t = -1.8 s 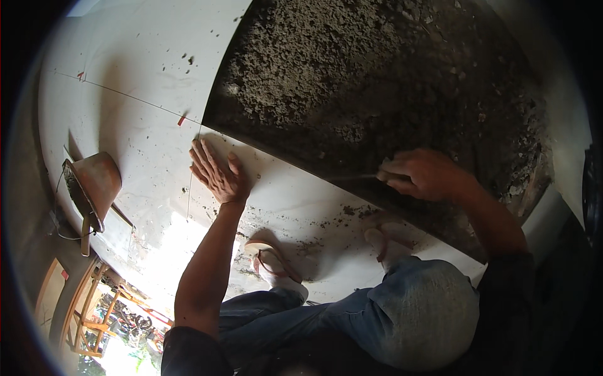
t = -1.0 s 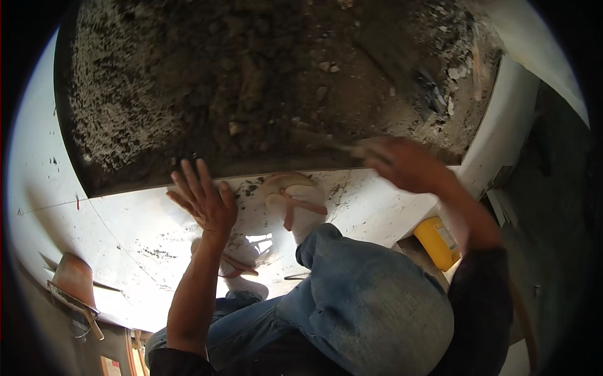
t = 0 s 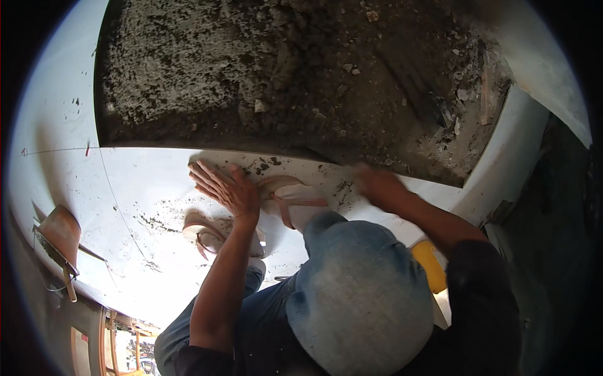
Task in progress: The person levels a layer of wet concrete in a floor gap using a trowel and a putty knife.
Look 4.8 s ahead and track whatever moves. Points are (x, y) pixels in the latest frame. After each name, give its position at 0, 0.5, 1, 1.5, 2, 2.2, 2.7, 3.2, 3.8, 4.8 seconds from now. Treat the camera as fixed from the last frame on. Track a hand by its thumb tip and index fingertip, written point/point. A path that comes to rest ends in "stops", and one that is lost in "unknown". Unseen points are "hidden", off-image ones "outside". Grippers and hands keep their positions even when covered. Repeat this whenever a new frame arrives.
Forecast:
thin metal putty knife: (341, 164) (391, 173) (396, 177) (403, 185) (456, 181) (467, 208) hidden hidden hidden hidden
rectangular plastering trowel: (416, 86) (416, 86) (416, 86) (416, 86) (416, 86) (416, 86) (416, 86) (407, 68) hidden outside
left hand: (236, 162)/(199, 159) (332, 211)/(337, 182) (214, 140)/(202, 122) (205, 142)/(199, 121) (198, 141)/(184, 120) (210, 143)/(189, 118) (304, 99)/(277, 66) (132, 208)/(122, 187) (128, 123)/(103, 123) (130, 127)/(108, 124)
right hand: (354, 189)/(349, 179) (398, 190)/(400, 182) (409, 192)/(411, 184) (417, 194)/(420, 191) (468, 196)/(468, 196) (457, 213)/(460, 207) (391, 205)/(397, 199) (417, 89)/(429, 80) outside outside

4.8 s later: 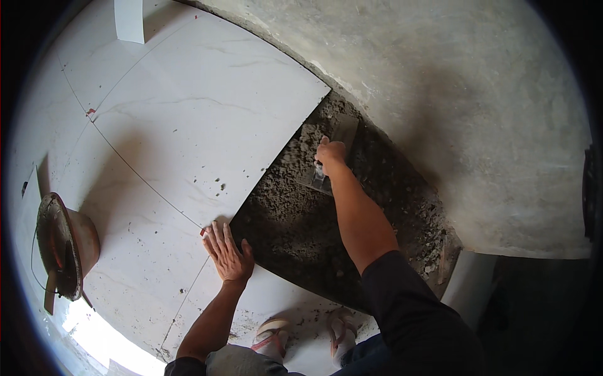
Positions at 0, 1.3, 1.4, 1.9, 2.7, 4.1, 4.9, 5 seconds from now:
rectangular plastering trowel: (334, 150) (342, 169) (358, 158) (338, 200) (308, 212) (291, 239) (307, 227) (308, 226)
left hand: (240, 242)/(220, 223) (296, 125)/(288, 110) (321, 176)/(317, 157) (273, 216)/(261, 197) (273, 224)/(253, 204) (270, 260)/(257, 243) (266, 229)/(251, 208) (264, 226)/(250, 205)
right hand: (322, 136)/(319, 151) (332, 171)/(348, 162) (346, 158)/(359, 158) (335, 207)/(350, 200) (306, 223)/(323, 209) (303, 254)/(315, 244) (313, 244)/(326, 232) (313, 244)/(325, 233)

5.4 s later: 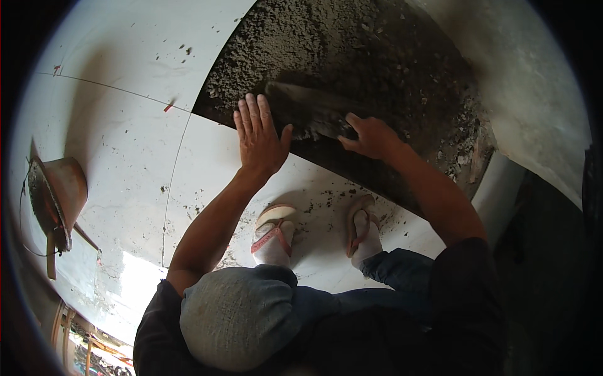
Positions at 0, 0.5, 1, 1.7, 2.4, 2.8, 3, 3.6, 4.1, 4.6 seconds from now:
rectangular plastering trowel: (320, 106) (345, 35) (379, 96) (348, 123) (312, 61) (344, 46) (337, 26) (382, 27) (369, 20) (375, 23)
left hand: (289, 127)/(260, 96) (272, 115)/(251, 85) (309, 137)/(299, 104) (328, 191)/(336, 166) (273, 195)/(282, 177) (209, 266)/(203, 240) (246, 315)/(225, 278) (289, 283)/(271, 240) (293, 294)/(270, 254) (294, 294)/(269, 255)
right hand: (343, 140)/(352, 122) (352, 65)/(367, 59) (386, 127)/(400, 121) (362, 154)/(373, 142) (310, 64)/(309, 66) (353, 43)/(346, 55) (330, 24)/(323, 33) (385, 17)/(373, 27) (372, 10)/(366, 22) (378, 12)/(368, 21)

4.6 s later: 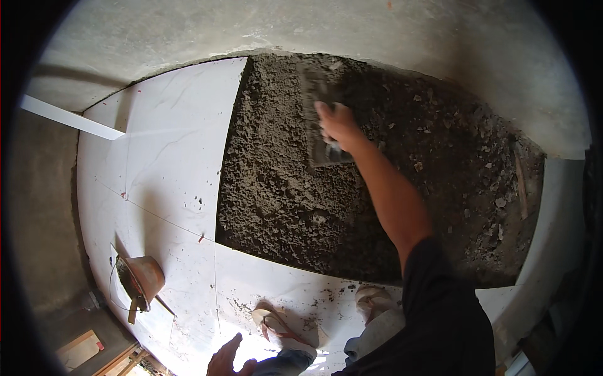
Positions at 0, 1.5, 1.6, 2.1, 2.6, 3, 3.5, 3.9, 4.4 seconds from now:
rectangular plastering trowel: (326, 113) (278, 96) (280, 97) (312, 140) (359, 133) (324, 113) (330, 118) (409, 132) (425, 140)
left hand: (251, 360)/(238, 335) (254, 358)/(242, 334) (250, 351)/(240, 327) (244, 355)/(234, 335) (245, 355)/(236, 332) (255, 342)/(247, 316) (257, 342)/(248, 316) (253, 350)/(244, 324) (247, 345)/(238, 320)
right hand: (318, 103)/(322, 112) (268, 80)/(274, 95) (276, 80)/(278, 95) (316, 131)/(320, 146) (370, 117)/(369, 134) (316, 104)/(325, 120) (327, 106)/(329, 120) (418, 124)/(412, 136) (428, 133)/(423, 144)

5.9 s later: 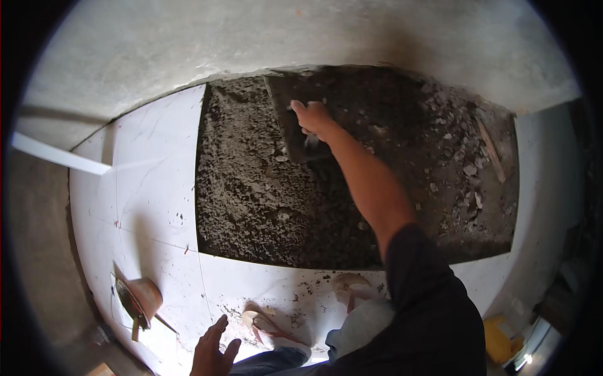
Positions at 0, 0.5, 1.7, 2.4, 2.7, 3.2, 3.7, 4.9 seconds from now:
rectangular plastering trowel: (300, 118) (374, 145) (307, 153) (288, 164) (308, 99) (303, 110) (306, 122) (293, 212)
left hand: (240, 344)/(224, 317) (231, 345)/(219, 321) (246, 358)/(228, 330) unknown
right hand: (293, 104)/(299, 118) (386, 139)/(383, 155) (309, 142)/(316, 151) (294, 152)/(299, 164) (308, 128)/(320, 109) (308, 144)/(317, 138) (307, 142)/(318, 136) (314, 240)/(326, 231)

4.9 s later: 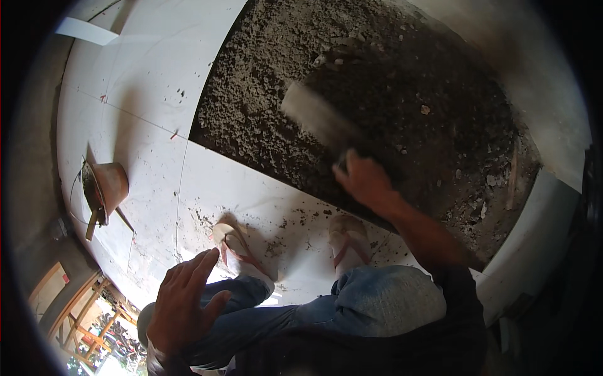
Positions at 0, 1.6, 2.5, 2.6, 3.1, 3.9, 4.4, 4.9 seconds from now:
rectangular plastering trowel: (328, 127) (336, 109) (305, 121) (368, 102) (421, 85) (363, 63) (365, 41) (340, 50)
left hand: (226, 297)/(213, 252) (228, 302)/(213, 257) (220, 297)/(214, 254) (220, 293)/(211, 250) (222, 282)/(211, 240) (227, 286)/(216, 244) (224, 282)/(214, 239) (225, 283)/(211, 240)
right hand: (337, 167)/(352, 163) (343, 144)/(359, 129) (309, 152)/(322, 151) (355, 123)/(363, 131) (401, 73)/(402, 86) (356, 60)/(364, 72) (358, 49)/(366, 53) (339, 59)/(349, 58)

